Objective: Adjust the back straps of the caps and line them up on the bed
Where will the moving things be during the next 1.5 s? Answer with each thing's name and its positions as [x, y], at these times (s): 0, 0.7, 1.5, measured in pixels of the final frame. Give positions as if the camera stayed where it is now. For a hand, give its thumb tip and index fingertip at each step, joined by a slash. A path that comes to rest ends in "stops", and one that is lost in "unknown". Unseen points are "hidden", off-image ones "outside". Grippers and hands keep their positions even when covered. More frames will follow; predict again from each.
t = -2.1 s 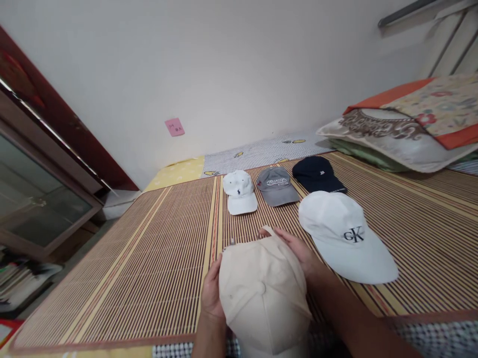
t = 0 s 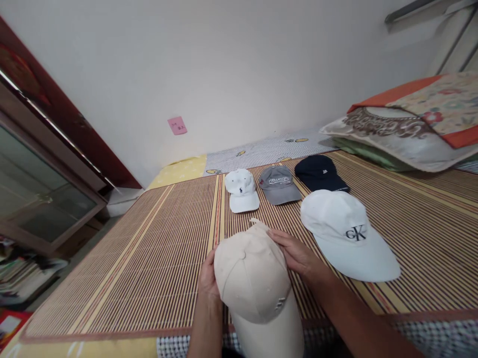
beige baseball cap: [255, 283] [262, 270] [250, 259]
left hand: [222, 245]/[228, 241] [234, 222]/[239, 223] [225, 225]/[225, 227]
right hand: [268, 234]/[263, 234] [274, 223]/[265, 224] [252, 199]/[247, 204]

